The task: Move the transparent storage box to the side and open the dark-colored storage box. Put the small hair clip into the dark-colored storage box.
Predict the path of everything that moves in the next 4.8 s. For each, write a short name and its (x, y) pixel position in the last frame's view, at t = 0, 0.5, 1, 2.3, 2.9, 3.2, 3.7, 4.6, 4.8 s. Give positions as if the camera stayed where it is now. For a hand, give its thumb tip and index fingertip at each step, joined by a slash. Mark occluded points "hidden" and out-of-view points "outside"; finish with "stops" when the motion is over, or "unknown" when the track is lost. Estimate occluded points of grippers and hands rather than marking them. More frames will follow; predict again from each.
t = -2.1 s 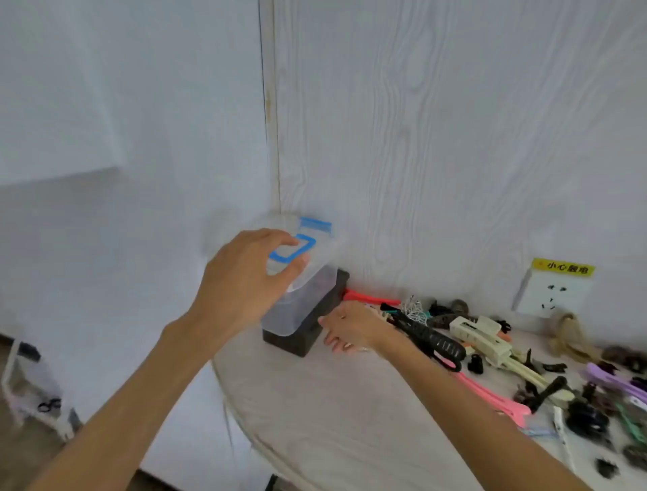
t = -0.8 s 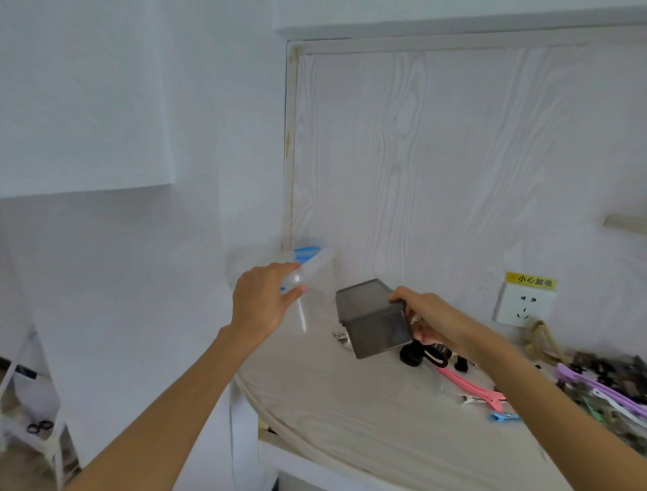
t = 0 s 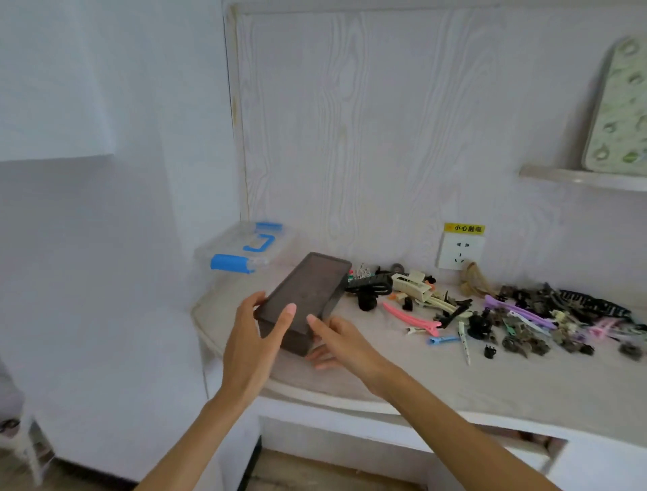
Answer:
dark storage box with hinged lid: (304, 302) (324, 327) (348, 291) (341, 293) stops
small black claw clip: hidden hidden hidden hidden hidden hidden (481, 322) (478, 297) (490, 287)
left hand: (295, 305)/(269, 289) (293, 320)/(301, 307) (332, 304)/(325, 281) (323, 305)/(312, 291) (323, 308)/(297, 271) (329, 307)/(312, 277) (458, 313)/(457, 307) (461, 312)/(465, 305) (465, 298)/(468, 289)
right hand: (307, 315)/(307, 334) (354, 333)/(355, 287) (369, 306)/(372, 285) (369, 293)/(370, 282) (359, 246)/(367, 230) (406, 259)/(395, 258) (482, 322)/(475, 304) (477, 307)/(477, 287) (486, 298)/(490, 281)

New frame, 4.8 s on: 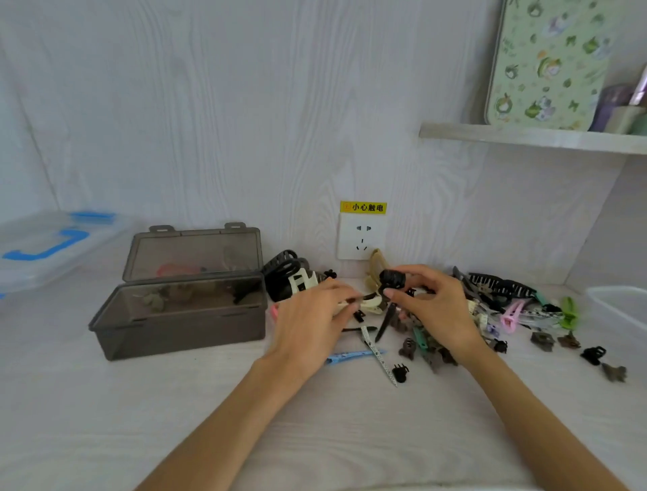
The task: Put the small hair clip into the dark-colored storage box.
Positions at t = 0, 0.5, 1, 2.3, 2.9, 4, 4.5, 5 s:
small black claw clip: (392, 279) hidden hidden (164, 335) (164, 335) hidden hidden hidden
small cream claw clip: hidden hidden hidden hidden (309, 240) (181, 283) hidden hidden
small black claw clip: hidden hidden hidden (328, 274) hidden (296, 221) hidden hidden
long orange hair clip: hidden hidden hidden hidden (327, 290) (304, 268) (328, 301) (328, 301)
left hand: (360, 299)/(365, 286) (213, 246)/(213, 243) (270, 318)/(283, 299) (333, 290)/(335, 284) (303, 235)/(308, 236) (176, 279)/(174, 283) (194, 339)/(169, 342) (277, 311)/(270, 295)
right hand: (386, 295)/(391, 273) (228, 271)/(227, 250) (362, 281)/(354, 286) (356, 292)/(347, 280) (328, 273)/(320, 276) (293, 226)/(287, 218) (257, 259)/(258, 258) (313, 294)/(304, 289)

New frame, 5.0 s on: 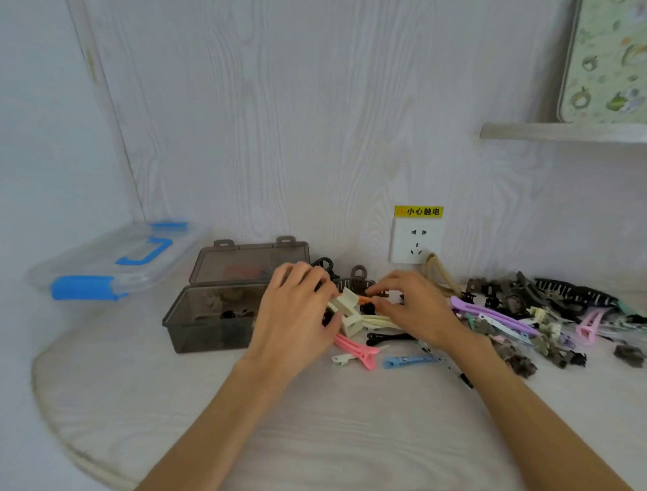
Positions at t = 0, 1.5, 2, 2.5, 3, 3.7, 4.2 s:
small black claw clip: (329, 317) (258, 264) hidden hidden hidden hidden hidden
small black claw clip: (368, 309) (317, 267) hidden hidden hidden hidden hidden
small cream claw clip: hidden hidden hidden (281, 254) (278, 287) (274, 335) (274, 335)
bunch of small brown claw clips: hidden (517, 367) (517, 367) (517, 367) (517, 367) (533, 371) (535, 365)
left hand: (339, 315)/(332, 299) (260, 261)/(253, 254) (321, 295)/(300, 291) (311, 321)/(307, 317) (349, 308)/(349, 300) (485, 355)/(478, 324) (510, 366)/(491, 350)
right hand: (371, 299)/(361, 293) (312, 267)/(316, 257) (318, 309)/(315, 293) (280, 261)/(284, 257) (462, 306)/(453, 307) (489, 371)/(511, 352) (499, 366)/(511, 352)

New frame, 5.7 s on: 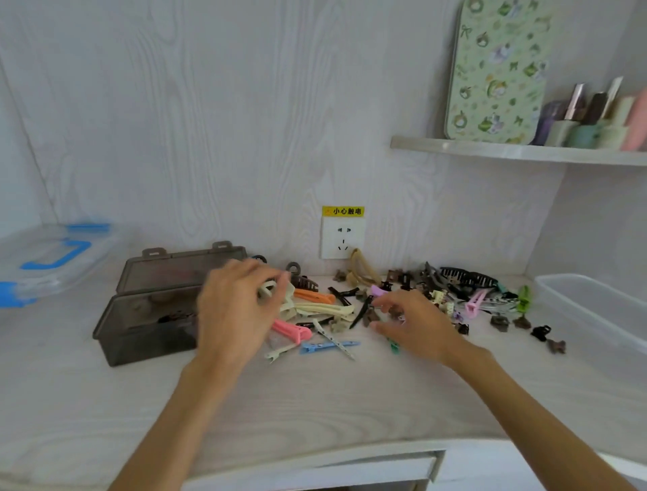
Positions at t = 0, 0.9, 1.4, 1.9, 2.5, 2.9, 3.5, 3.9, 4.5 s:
small gray-brown claw clip: hidden hidden hidden hidden hidden hidden hidden (421, 288) (325, 262)
left hand: (290, 273)/(281, 274) (374, 290)/(377, 285) (365, 273)/(367, 268) (221, 249)/(218, 242) (321, 266)/(324, 262) (341, 276)/(351, 267) (334, 278)/(335, 277) (365, 266)/(366, 263) (232, 246)/(227, 239)
right hand: (371, 323)/(370, 305) (380, 309)/(375, 292) (377, 295)/(379, 280) (242, 278)/(244, 256) (354, 312)/(356, 301) (405, 259)/(393, 256) (428, 270)/(421, 260) (415, 292)/(405, 281) (330, 264)/(327, 252)

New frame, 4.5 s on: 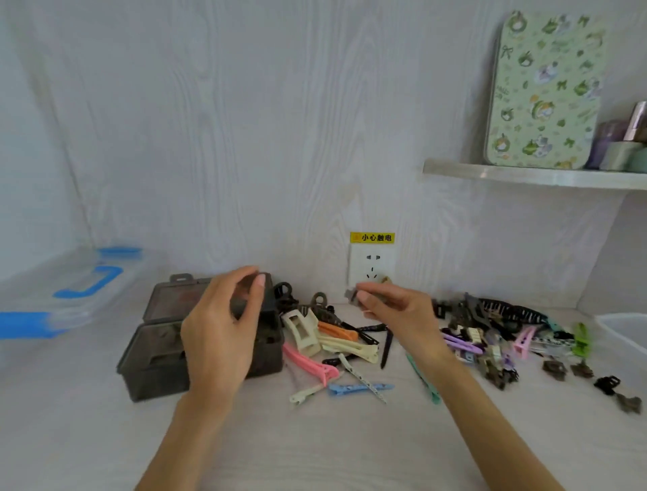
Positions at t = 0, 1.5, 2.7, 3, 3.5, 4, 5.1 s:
small black claw clip: (419, 320) (419, 320) (408, 296) (267, 291) hidden hidden hidden
small black claw clip: hidden (447, 334) (444, 307) (347, 297) hidden hidden hidden
long purple hair clip: hidden (426, 362) (385, 340) stops
left hand: (258, 280)/(253, 271) (418, 327)/(408, 336) (416, 303)/(412, 293) (272, 294)/(267, 285) (273, 309)/(277, 302) (471, 353)/(473, 335) (486, 388)/(472, 361)
right hand: (360, 299)/(357, 286) (457, 330)/(445, 314) (445, 316)/(445, 302) (345, 304)/(345, 290) (349, 324)/(337, 313) (490, 380)/(498, 335) (483, 380)/(477, 366)

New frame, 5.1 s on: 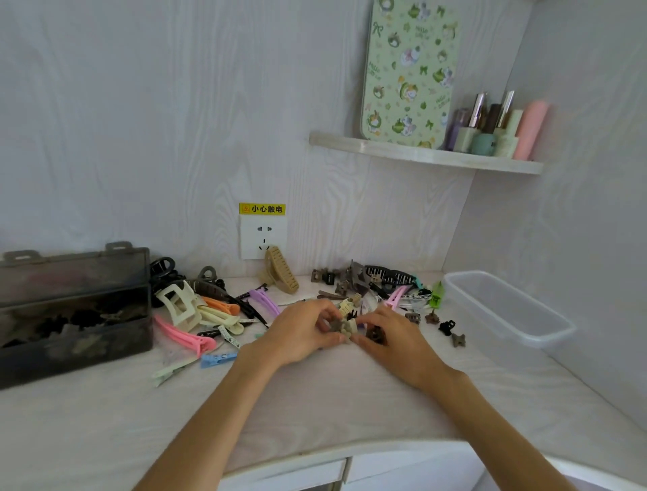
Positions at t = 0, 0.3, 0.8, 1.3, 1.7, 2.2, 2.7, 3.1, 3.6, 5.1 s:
bunch of small beige and brown clips: (342, 326) (305, 318) (58, 291) hidden hidden hidden hidden hidden hidden hidden
bunch of small cream and brown clips: (372, 330) (346, 311) (130, 274) hidden hidden hidden hidden hidden hidden hidden
bunch of small dark claw clips: hidden hidden hidden hidden hidden hidden (385, 325) (390, 326) (322, 291) hidden
bunch of small black and brown clips: (452, 333) (452, 333) (452, 333) (452, 333) (452, 333) (434, 313) (414, 331) (411, 331) (354, 307) hidden
left hand: (352, 340)/(345, 319) (317, 333)/(312, 312) (75, 298)/(57, 284) outside/(25, 301) (228, 313)/(255, 309) (389, 329)/(398, 309) (341, 320)/(353, 307) (393, 329)/(397, 309) (338, 289)/(331, 285) (310, 315)/(321, 308)
right hand: (351, 334)/(350, 323) (347, 322)/(347, 319) (119, 284)/(131, 283) (145, 329)/(139, 323) (368, 340)/(361, 317) (420, 317)/(424, 299) (433, 336)/(411, 308) (404, 341)/(397, 321) (350, 315)/(346, 301) (355, 318)/(351, 321)

